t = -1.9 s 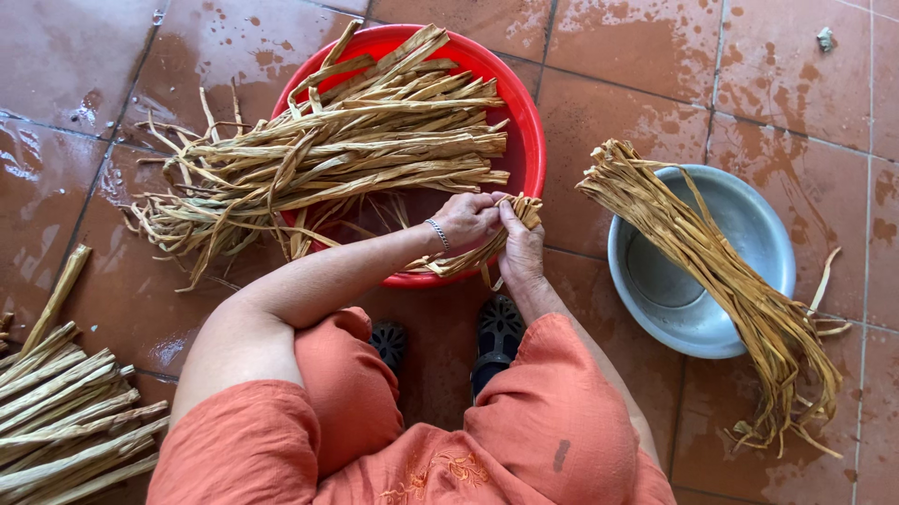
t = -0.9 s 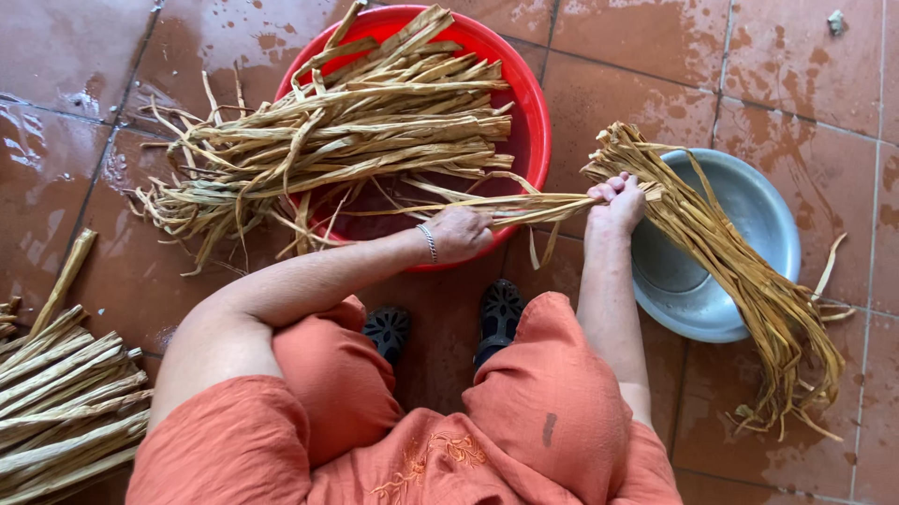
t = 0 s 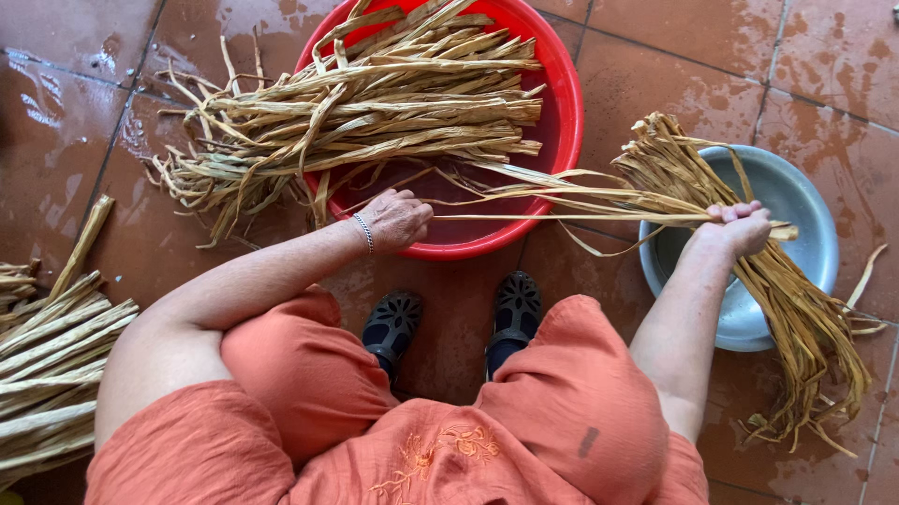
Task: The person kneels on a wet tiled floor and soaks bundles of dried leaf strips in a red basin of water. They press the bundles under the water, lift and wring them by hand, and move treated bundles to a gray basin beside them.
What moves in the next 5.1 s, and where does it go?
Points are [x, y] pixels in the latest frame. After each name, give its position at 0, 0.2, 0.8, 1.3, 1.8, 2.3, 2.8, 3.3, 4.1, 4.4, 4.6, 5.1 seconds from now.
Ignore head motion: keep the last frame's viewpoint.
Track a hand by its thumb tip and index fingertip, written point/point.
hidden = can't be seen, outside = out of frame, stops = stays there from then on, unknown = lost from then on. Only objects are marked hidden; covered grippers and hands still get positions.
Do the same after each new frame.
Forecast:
small bundle of dried leaf strips: [604, 202] [594, 185] [512, 220] [509, 209] [506, 223] [565, 203] [567, 205] [616, 193] [573, 59] [615, 92] [511, 179] [449, 205]
left hand: [423, 225]/[419, 222] [397, 206]/[395, 203] [439, 139]/[438, 129] [502, 189]/[500, 179] [531, 192]/[532, 193] [546, 214]/[546, 212] [499, 225]/[494, 228] [411, 212]/[413, 202] [525, 121]/[526, 104] [438, 172]/[436, 156] [419, 209]/[401, 180] [388, 219]/[389, 215]
right hand: [766, 195]/[758, 196] [740, 158]/[720, 158] [549, 167]/[547, 165] [547, 166]/[546, 164] [552, 171]/[538, 172] [617, 165]/[607, 167] [703, 179]/[696, 177] [808, 176]/[792, 174] unknown

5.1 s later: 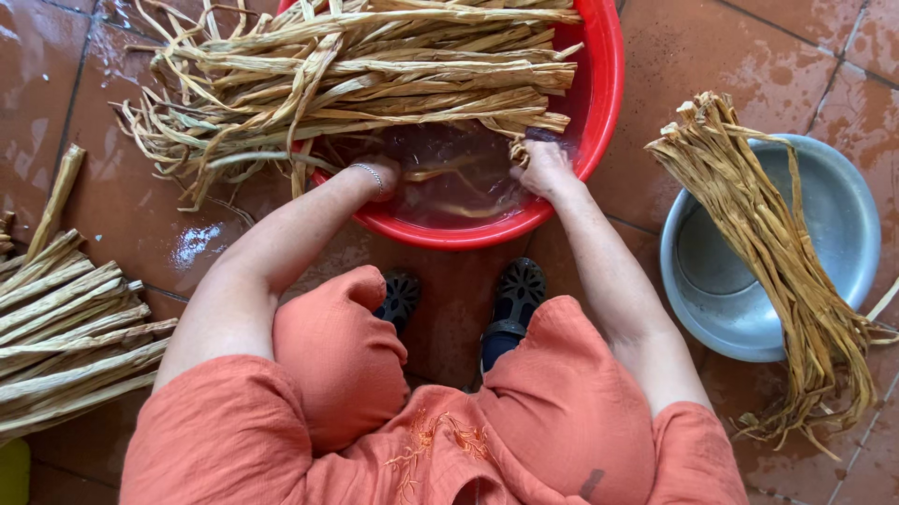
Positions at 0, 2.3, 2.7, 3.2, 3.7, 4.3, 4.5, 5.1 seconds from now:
small bundle of dried leaf strips: [457, 171] outside outside [804, 209] [757, 243] hidden hidden hidden
thick bundle of golden leaf strips: [770, 252] [770, 252] [770, 252] [770, 252] [770, 252] outside [890, 285] [832, 272]
left hand: [388, 185]/[390, 179] outside outside [755, 128]/[741, 130] [573, 135]/[570, 124] [492, 176]/[493, 163] [476, 169]/[476, 159] [473, 122]/[472, 117]
right hand: [509, 176]/[512, 156] [510, 137]/[514, 119] [644, 156]/[641, 152] outside [851, 371]/[879, 357] [697, 197]/[747, 140] [735, 196]/[793, 141] [709, 186]/[801, 146]

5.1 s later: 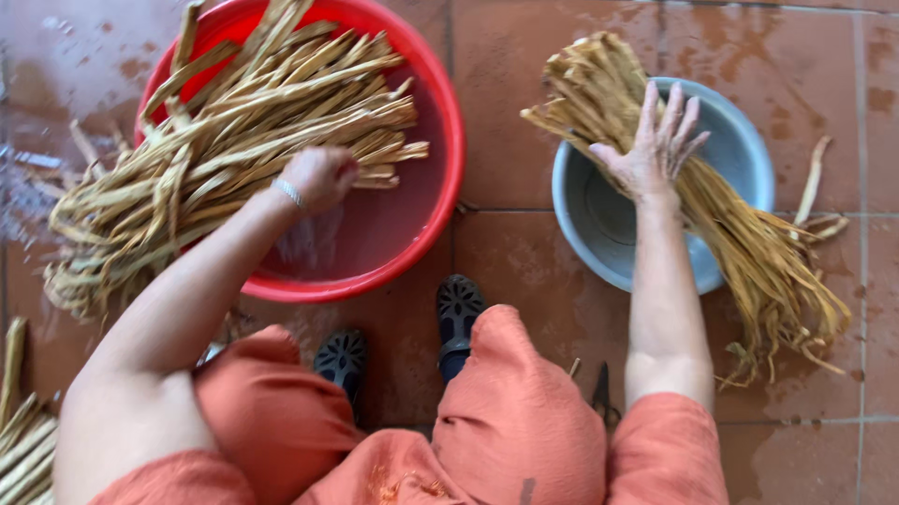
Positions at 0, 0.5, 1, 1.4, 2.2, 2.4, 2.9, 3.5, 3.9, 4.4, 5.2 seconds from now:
thick bundle of golden leaf strips: [688, 189] [673, 201] stops
thin bunch of dried leaf strips: hidden hidden [321, 221] [345, 213] [456, 220] [456, 217] [469, 209] [385, 239] [418, 213] [432, 216] [477, 192]
left hand: [354, 173]/[355, 169] [348, 177]/[349, 164] [380, 196]/[382, 190] [442, 179]/[436, 195] [438, 235]/[432, 230] [424, 239]/[414, 237] [337, 257]/[333, 252] [382, 207]/[373, 193] [407, 204]/[406, 198] [445, 183]/[446, 198] [463, 206]/[461, 211]
right hand: [591, 150]/[647, 88] [406, 211]/[405, 201] [426, 174]/[421, 170] [437, 167]/[414, 166] [586, 132]/[581, 136] [625, 126]/[617, 127] [702, 123]/[694, 120] [449, 189]/[439, 184] [454, 165]/[447, 161] [451, 167]/[431, 166] [526, 123]/[514, 131]

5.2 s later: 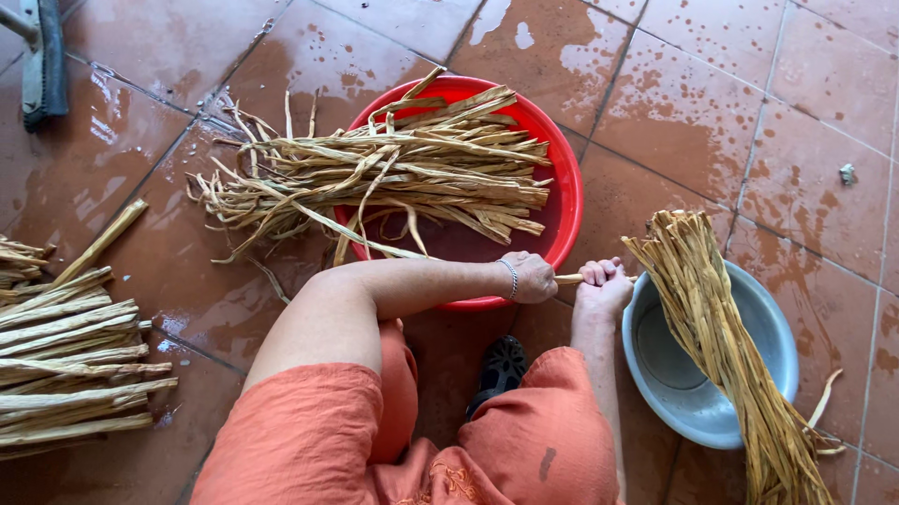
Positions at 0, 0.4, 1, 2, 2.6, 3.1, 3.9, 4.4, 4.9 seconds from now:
thin bunch of dried leaf strips: [562, 279] [548, 288] [558, 295] [480, 278] [489, 286] [502, 291] [545, 282] [500, 269] [452, 290]
left hand: [550, 284]/[541, 288] [517, 294]/[505, 294] [460, 289]/[452, 282] [450, 206]/[453, 198] [498, 260]/[497, 257] [529, 264]/[524, 280] [477, 271]/[476, 277] [435, 260]/[444, 239] [435, 275]/[433, 254]
right hand: [621, 247]/[613, 248] [667, 281]/[662, 278] [729, 327]/[728, 315] [537, 263]/[525, 259] [532, 250]/[524, 246] [554, 253]/[543, 251] [652, 274]/[642, 273] [564, 239]/[569, 237] [489, 265]/[487, 257]

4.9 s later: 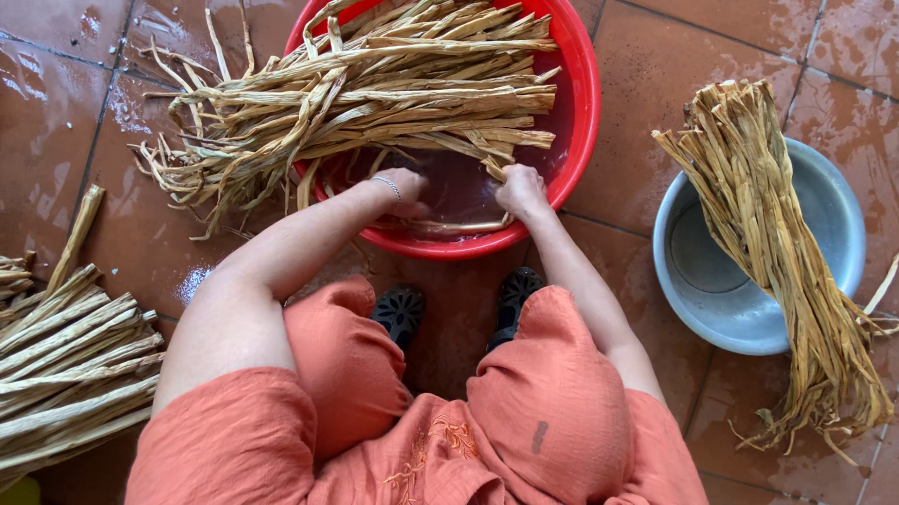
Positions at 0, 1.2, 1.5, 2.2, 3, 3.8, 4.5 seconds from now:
thin bunch of dried leaf strips: [457, 222] [514, 209] [540, 208] [516, 205] [509, 209] [587, 196] [600, 194]
left hand: [434, 211]/[429, 185] [523, 198]/[516, 216] [505, 210]/[504, 216] [400, 190]/[398, 183] [519, 177]/[524, 163] [577, 202]/[567, 203] [564, 215]/[555, 215]
right hand: [494, 185]/[491, 176] [590, 154]/[575, 160] [654, 158]/[639, 161] [635, 158]/[611, 154] [556, 172]/[549, 165] [647, 162]/[637, 163] [751, 158]/[744, 153]

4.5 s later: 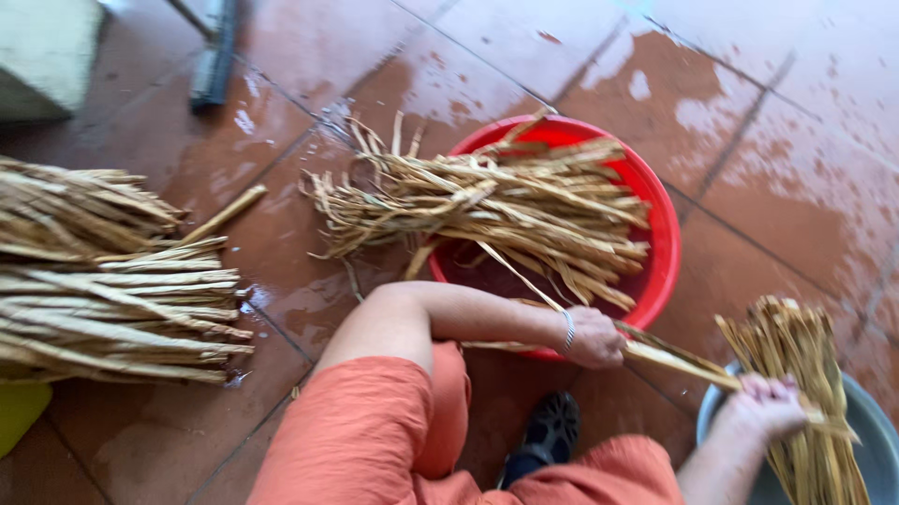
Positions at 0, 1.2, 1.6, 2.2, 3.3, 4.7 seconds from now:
thin bunch of dried leaf strips: [653, 353] [663, 342] [581, 325] [546, 332] [567, 338] [647, 355]
left hand: [618, 356]/[608, 354] [506, 301]/[505, 299] [493, 329]/[503, 322] [545, 239]/[552, 228] [594, 326]/[588, 330] [588, 353]/[580, 344]

